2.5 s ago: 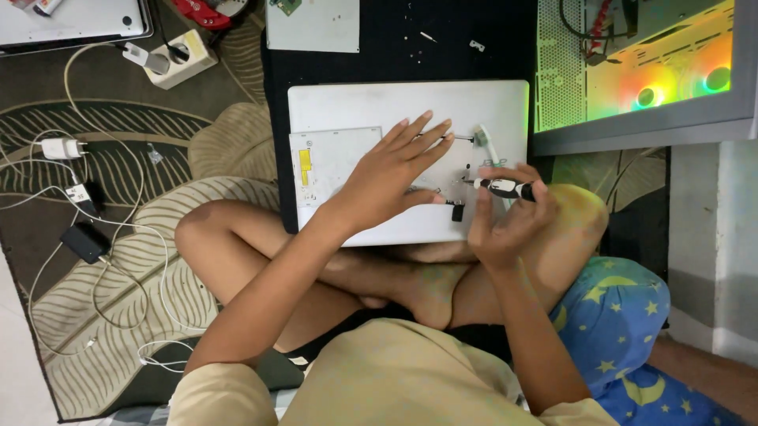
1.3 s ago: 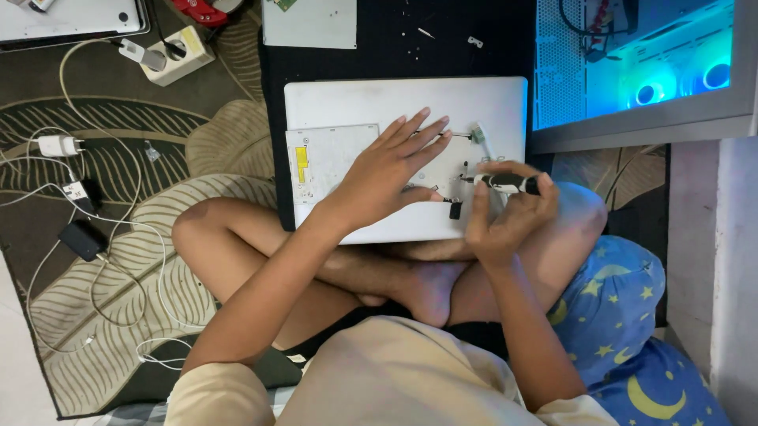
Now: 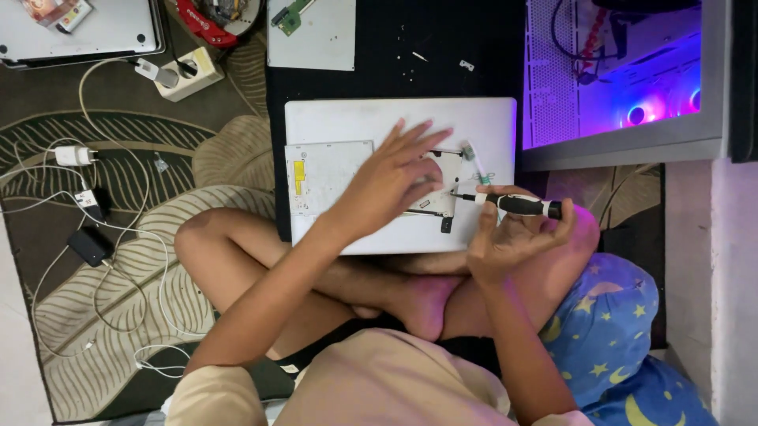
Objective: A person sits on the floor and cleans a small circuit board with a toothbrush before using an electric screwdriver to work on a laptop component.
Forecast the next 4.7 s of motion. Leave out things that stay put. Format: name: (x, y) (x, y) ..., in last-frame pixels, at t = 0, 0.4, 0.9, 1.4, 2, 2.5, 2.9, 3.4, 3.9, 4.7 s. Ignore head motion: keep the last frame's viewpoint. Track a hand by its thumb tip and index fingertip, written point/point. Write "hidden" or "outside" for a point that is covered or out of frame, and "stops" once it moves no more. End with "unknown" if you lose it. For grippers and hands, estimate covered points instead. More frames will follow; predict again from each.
black and white screwdriver: (516, 205) (506, 205) (511, 207) (667, 297) hidden hidden hidden (509, 201) (440, 176) (427, 192)
blue moon-and-star pillow: (606, 337) (606, 337) (606, 337) (606, 337) (657, 400) hidden hidden hidden hidden hidden
left hand: (447, 190)/(438, 183) (393, 38)/(385, 38) (397, 51)/(400, 48) (313, 238)/(309, 227) (234, 168)/(234, 165) (242, 165)/(240, 163) (247, 164)/(246, 161) (251, 174)/(250, 167) (248, 165)/(248, 162) (248, 165)/(247, 162)
right hand: (492, 199)/(570, 198) (481, 208)/(549, 199) (487, 209)/(554, 199) (641, 289)/(654, 289) (683, 419)/(694, 411) unknown

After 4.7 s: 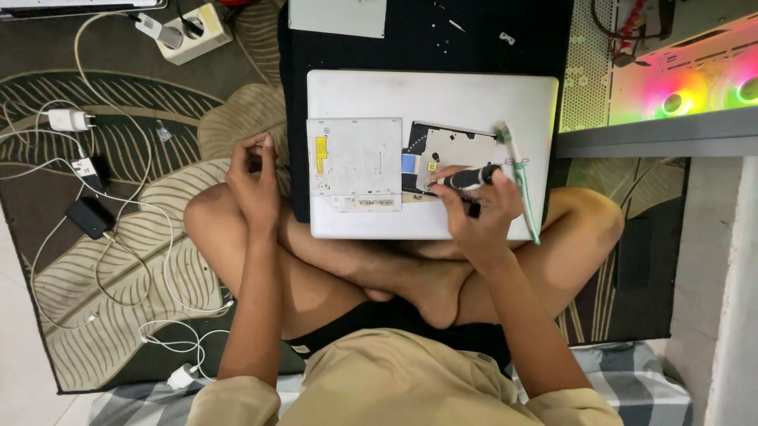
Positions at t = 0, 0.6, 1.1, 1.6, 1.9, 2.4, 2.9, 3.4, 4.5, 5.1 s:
black and white screwdriver: (465, 179) (446, 195) (450, 191) (447, 194) (450, 193) (457, 189) (458, 188) (455, 193) (458, 182) (510, 149)
left hand: (267, 139)/(266, 135) (267, 137)/(266, 133) (269, 137)/(269, 133) (268, 137)/(269, 134) (268, 137)/(269, 135) (270, 137)/(270, 134) (270, 137)/(268, 136) (268, 138)/(270, 135) (269, 137)/(269, 134) (391, 180)/(387, 168)
right hand: (439, 187)/(504, 161) (431, 194)/(446, 197) (429, 195)/(455, 192) (427, 191)/(451, 194) (431, 192)/(462, 188) (436, 193)/(475, 181) (434, 192)/(478, 183) (433, 195)/(473, 189) (435, 187)/(493, 171) (478, 159)/(570, 123)

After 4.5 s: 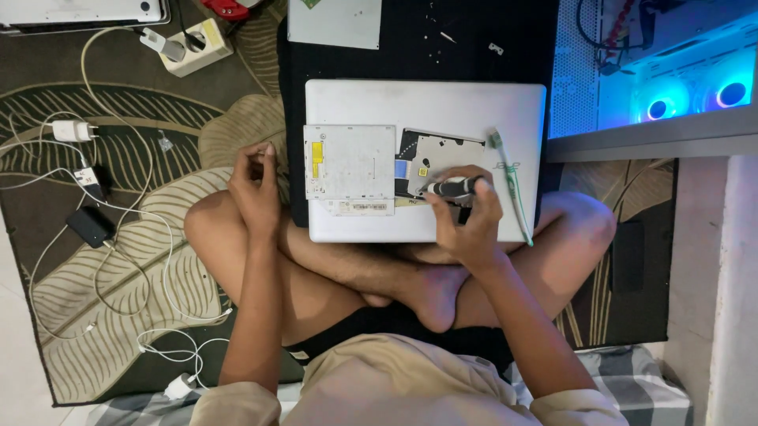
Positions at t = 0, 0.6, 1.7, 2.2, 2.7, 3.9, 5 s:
black and white screwdriver: (452, 187) (501, 155) (508, 163) (509, 161) (509, 160) (508, 163) (519, 161)
left hand: (268, 147)/(269, 144) (387, 186)/(383, 174) (418, 20)/(422, 14) outside (427, 2)/outside (413, 17)/(411, 3) (412, 87)/(409, 80)
right hand: (430, 192)/(485, 175) (471, 165)/(557, 130) (475, 183)/(554, 142) (476, 181)/(550, 138) (476, 179)/(549, 138) (478, 183)/(551, 140) (495, 174)/(572, 142)

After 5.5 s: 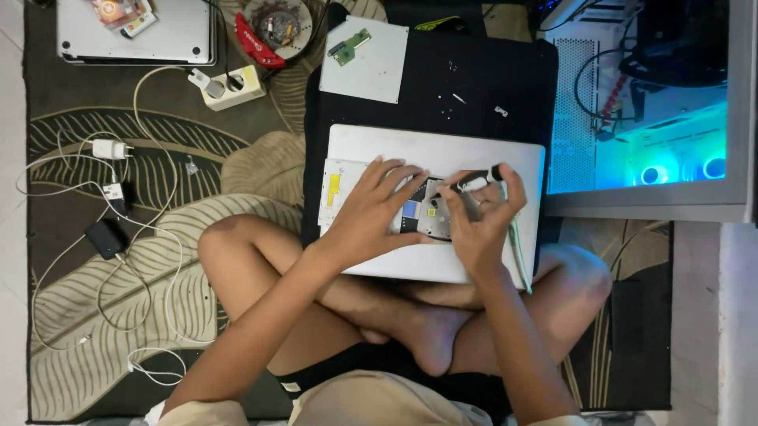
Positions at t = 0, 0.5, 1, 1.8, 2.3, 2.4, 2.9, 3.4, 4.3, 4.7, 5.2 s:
black and white screwdriver: (476, 181) (466, 174) (456, 181) (446, 187) (446, 188) (439, 184) (444, 184) (438, 184) (440, 181) (445, 177) (444, 177)
right hand: (449, 193)/(512, 166) (441, 188)/(498, 157) (434, 192)/(475, 168) (426, 199)/(461, 176) (435, 203)/(461, 174) (424, 200)/(451, 168) (432, 203)/(457, 172) (432, 201)/(451, 169) (432, 199)/(454, 163) (429, 197)/(453, 160) (434, 192)/(454, 158)

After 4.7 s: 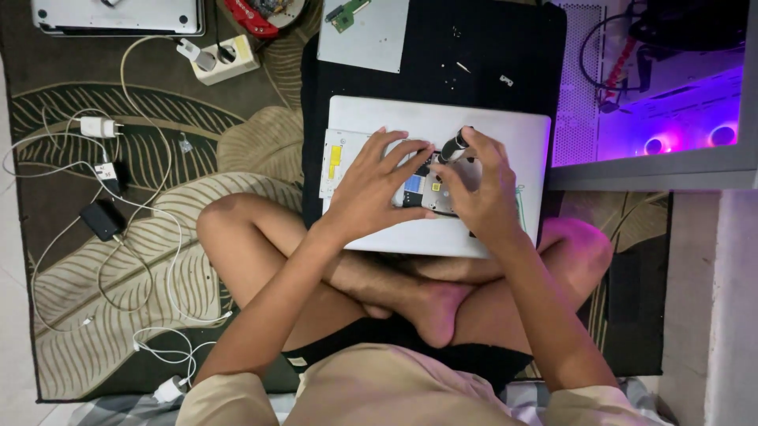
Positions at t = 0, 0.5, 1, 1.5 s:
black and white screwdriver: (454, 147) (454, 146) (453, 148) (503, 156)
left hand: (437, 215)/(432, 151) (439, 215)/(434, 153) (441, 215)/(435, 152) (440, 202)/(439, 168)
right hand: (436, 169)/(463, 128) (441, 163)/(465, 126) (440, 167)/(464, 126) (474, 169)/(556, 137)

